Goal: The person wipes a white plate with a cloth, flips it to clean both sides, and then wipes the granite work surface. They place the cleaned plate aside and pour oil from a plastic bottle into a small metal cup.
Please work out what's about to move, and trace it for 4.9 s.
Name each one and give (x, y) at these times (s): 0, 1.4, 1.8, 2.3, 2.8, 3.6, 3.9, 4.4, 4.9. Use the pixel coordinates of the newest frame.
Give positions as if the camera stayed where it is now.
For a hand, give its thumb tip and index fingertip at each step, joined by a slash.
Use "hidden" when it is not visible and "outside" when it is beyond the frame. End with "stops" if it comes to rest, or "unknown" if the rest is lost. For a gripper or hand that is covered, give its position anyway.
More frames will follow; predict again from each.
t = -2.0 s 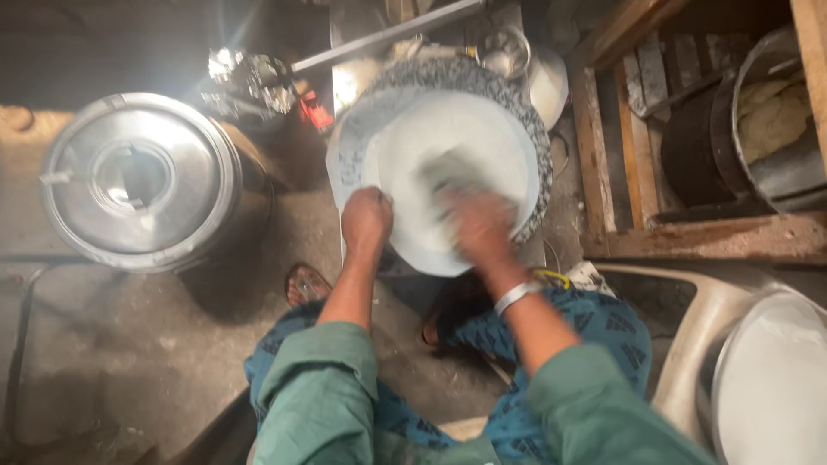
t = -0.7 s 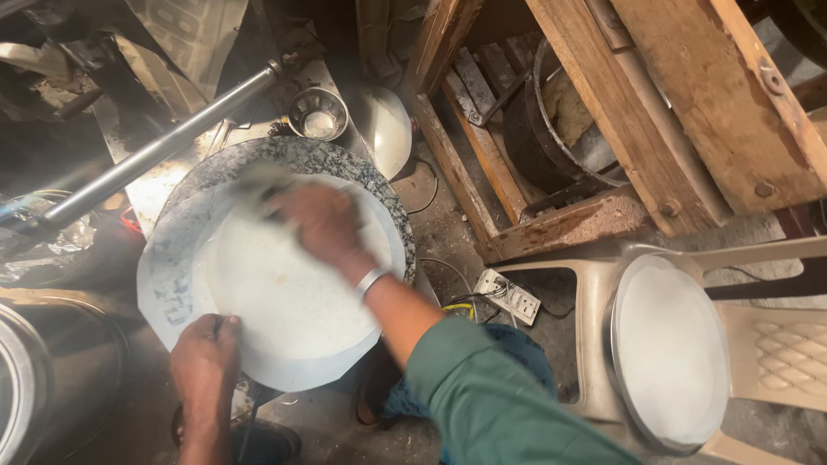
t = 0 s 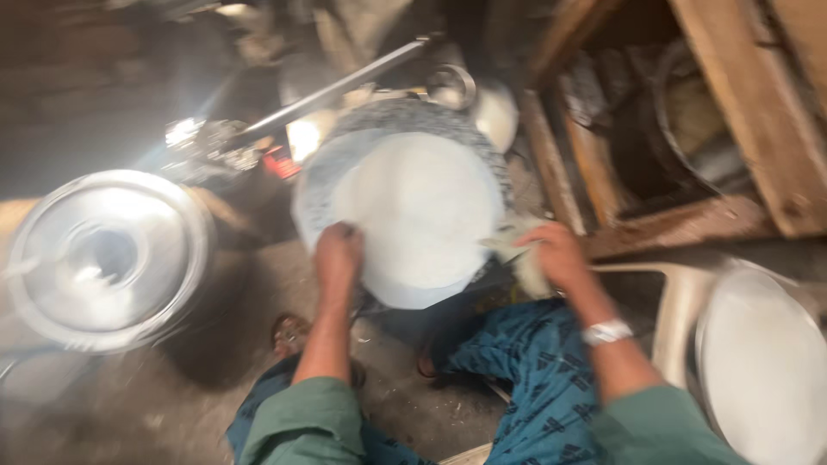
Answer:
grey-green cloth: (519, 256) (592, 348) (534, 283) (393, 241) (379, 205) (465, 172) (387, 250) (378, 227) (351, 199)
round white plastic plate sheet: (420, 220) (492, 300) (433, 231) (400, 219) (405, 225) stops
left hand: (357, 229)/(349, 229) (392, 244)/(398, 254) (354, 244)/(350, 228) (342, 244)/(335, 255) stops
right hand: (539, 245)/(517, 242) (591, 298)/(562, 300) (522, 245)/(515, 253) (378, 277)/(360, 250) (376, 223)/(365, 214) (458, 167)/(461, 168) (382, 285)/(360, 263) (387, 256)/(367, 246) (357, 221)/(344, 218)

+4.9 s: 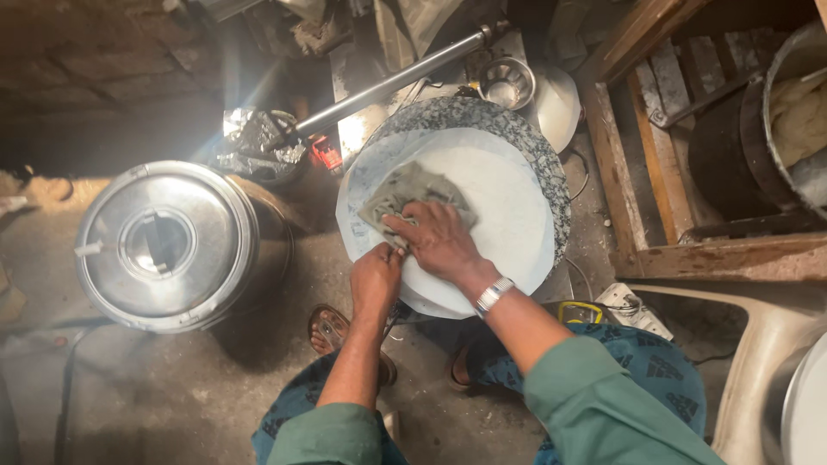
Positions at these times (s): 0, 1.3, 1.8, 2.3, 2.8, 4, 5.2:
grey-green cloth: (413, 201) (630, 241) (606, 224) (552, 218) (561, 195) (502, 295) (519, 250)
round white plastic plate sheet: (470, 227) (637, 293) (504, 270) (489, 256) (495, 247) outside (794, 402)
round white plastic plate sheet: (416, 193) (416, 193) (416, 193) (416, 193) (416, 193) (416, 193) (474, 209)
left hand: (400, 250)/(393, 257) (408, 289)/(419, 272) (407, 297)/(417, 276) (404, 295)/(414, 284) (407, 294)/(413, 279) (817, 459)/(813, 434) (411, 243)/(402, 237)
right hand: (418, 225)/(405, 222) (685, 220)/(670, 198) (649, 225)/(634, 196) (538, 220)/(537, 216) (542, 194)/(533, 192) (508, 304)/(492, 288) (518, 268)/(507, 241)

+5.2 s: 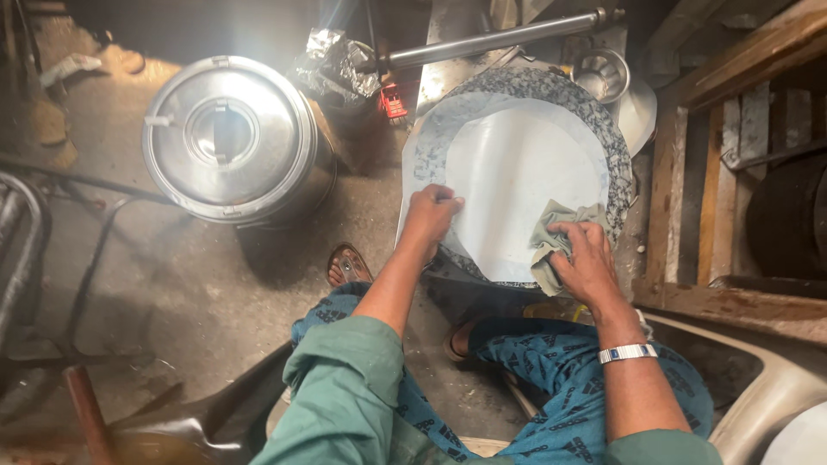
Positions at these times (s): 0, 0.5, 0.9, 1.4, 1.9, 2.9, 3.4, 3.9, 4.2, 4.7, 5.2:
grey-green cloth: (563, 240) (549, 200) (600, 179) (591, 171) (585, 144) (552, 169) (542, 201) (549, 215) (612, 217) (580, 201) (518, 175)
round white plastic plate sheet: (527, 191) (522, 199) (523, 197) (526, 196) (530, 197) (544, 204) (538, 221) (540, 229) (540, 227) (544, 227) (542, 221)
left hand: (461, 203)/(451, 197) (450, 206)/(439, 203) (450, 208)/(441, 206) (452, 207)/(441, 206) (451, 208)/(442, 207) (484, 191)/(456, 176) (470, 202)/(461, 201) stops
right hand: (556, 257)/(554, 228) (532, 215)/(525, 190) (582, 186)/(581, 171) (567, 165)/(566, 150) (563, 144)/(561, 121) (537, 184)/(535, 157) (523, 219)/(519, 202) (528, 229)/(515, 206) (588, 220)/(583, 202) (568, 204)/(562, 182) (493, 180)/(483, 173)

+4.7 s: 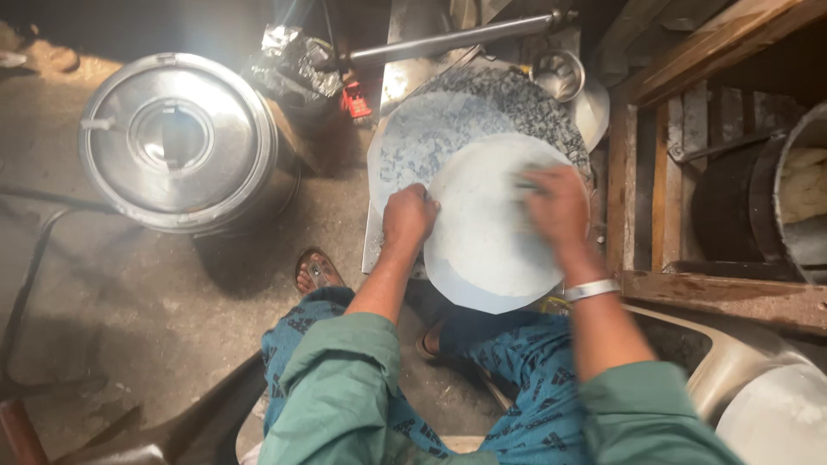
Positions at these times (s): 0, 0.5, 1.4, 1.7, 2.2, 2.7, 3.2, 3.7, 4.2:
grey-green cloth: (540, 196) (479, 172) (499, 262) (618, 260) (606, 239) (637, 248) (516, 213) (567, 177) (533, 123)
round white plastic plate sheet: (507, 222) (505, 216) (502, 217) (501, 208) (544, 209) (479, 195) (493, 184) (492, 182) (498, 199)
left hand: (436, 204)/(425, 201) (436, 205)/(424, 201) (434, 202)/(420, 199) (435, 196)/(421, 194) (452, 198)/(448, 191) (434, 240)/(448, 232) (419, 203)/(404, 212) (422, 214)/(410, 212) (421, 212)/(406, 212)
right hand: (529, 199)/(522, 178) (455, 178)/(445, 171) (492, 302)/(467, 285) (614, 262)/(617, 250) (616, 247)/(625, 231) (645, 253)/(660, 241) (515, 237)/(509, 206) (546, 172)/(549, 155) (518, 133)/(518, 113)

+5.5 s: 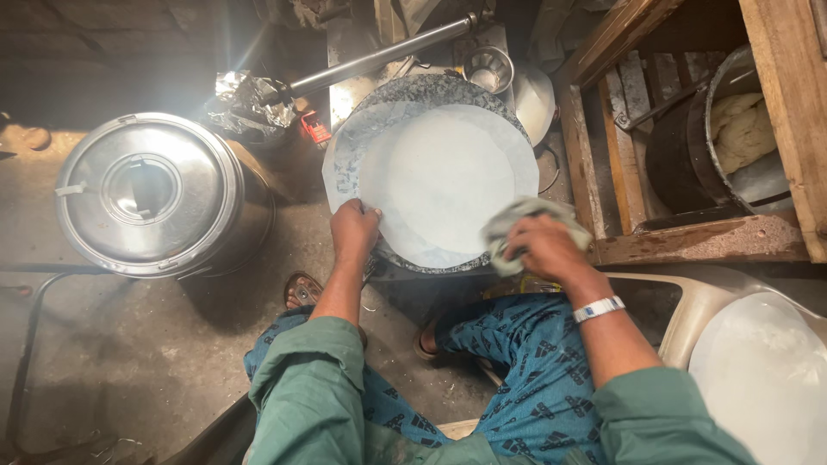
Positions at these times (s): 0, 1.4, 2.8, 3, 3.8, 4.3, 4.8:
grey-green cloth: (530, 232) (469, 262) (486, 202) (488, 205) (478, 181) (421, 201) (484, 157)
round white plastic plate sheet: (448, 187) (775, 395) (724, 332) stops
round white plastic plate sheet: (435, 161) (435, 161) (457, 166) (448, 179) (441, 177) (434, 183) (437, 184)
left hand: (377, 211)/(371, 216) (698, 368)/(666, 354) (408, 187)/(397, 185) (396, 205)/(386, 209) (382, 217)/(378, 214) (377, 203)/(373, 209) (384, 209)/(377, 216)
right hand: (521, 265)/(505, 261) (448, 281)/(432, 251) (487, 238)/(473, 197) (494, 226)/(479, 194) (451, 179)/(444, 168) (406, 223)/(389, 201) (480, 162)/(479, 149)

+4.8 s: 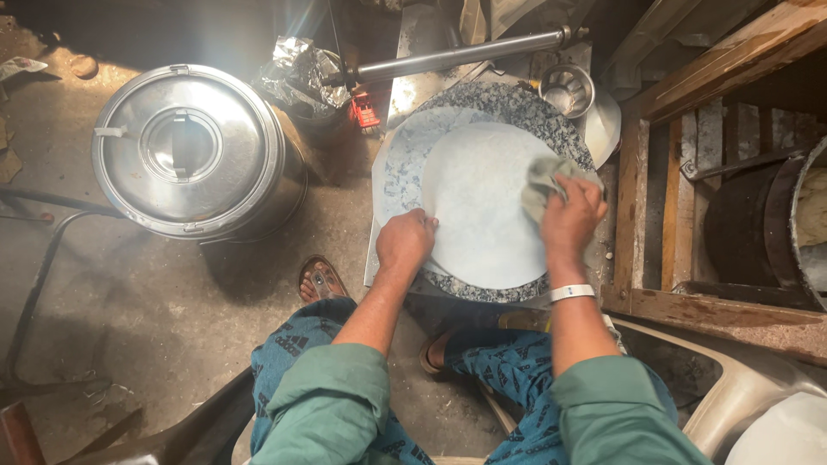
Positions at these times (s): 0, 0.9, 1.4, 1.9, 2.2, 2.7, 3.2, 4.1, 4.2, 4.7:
grey-green cloth: (553, 187) (467, 172) (456, 228) (577, 215) (471, 183) (631, 213) (721, 255) (485, 221) (510, 210) (490, 186)
round white plastic plate sheet: (496, 205) (498, 209) (500, 217) (498, 212) (497, 202) (500, 205) (561, 193) (516, 232) stops
left hand: (433, 220)/(423, 225) (430, 219)/(423, 226) (424, 219)/(420, 217) (435, 219)/(424, 223) (430, 217)/(425, 221) (439, 213)/(428, 218) (448, 232)/(484, 212) (436, 224)/(435, 220) stops
right hand: (547, 191)/(550, 177) (454, 175)/(447, 149) (455, 248)/(455, 220) (579, 220)/(569, 196) (453, 198)/(444, 169) (650, 210)/(658, 192) (748, 252)/(748, 243) (472, 241)/(457, 218) (502, 226)/(487, 203) (481, 189)/(471, 168)

